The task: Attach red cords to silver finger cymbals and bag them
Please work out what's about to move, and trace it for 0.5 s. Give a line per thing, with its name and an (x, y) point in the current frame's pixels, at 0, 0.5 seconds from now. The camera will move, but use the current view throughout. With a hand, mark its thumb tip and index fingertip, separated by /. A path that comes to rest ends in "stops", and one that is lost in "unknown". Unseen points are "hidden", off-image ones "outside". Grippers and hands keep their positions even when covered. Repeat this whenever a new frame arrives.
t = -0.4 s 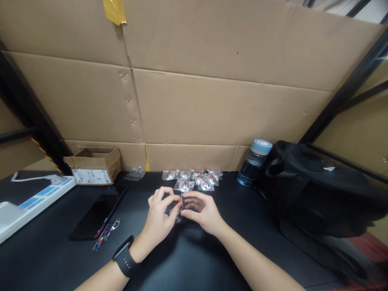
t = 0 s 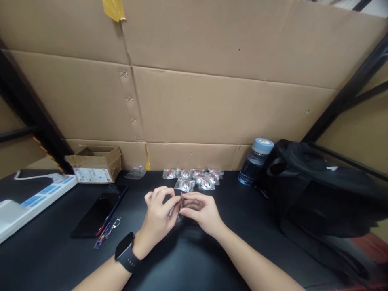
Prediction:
right hand: (180, 215)/(182, 197) (186, 203)/(181, 203)

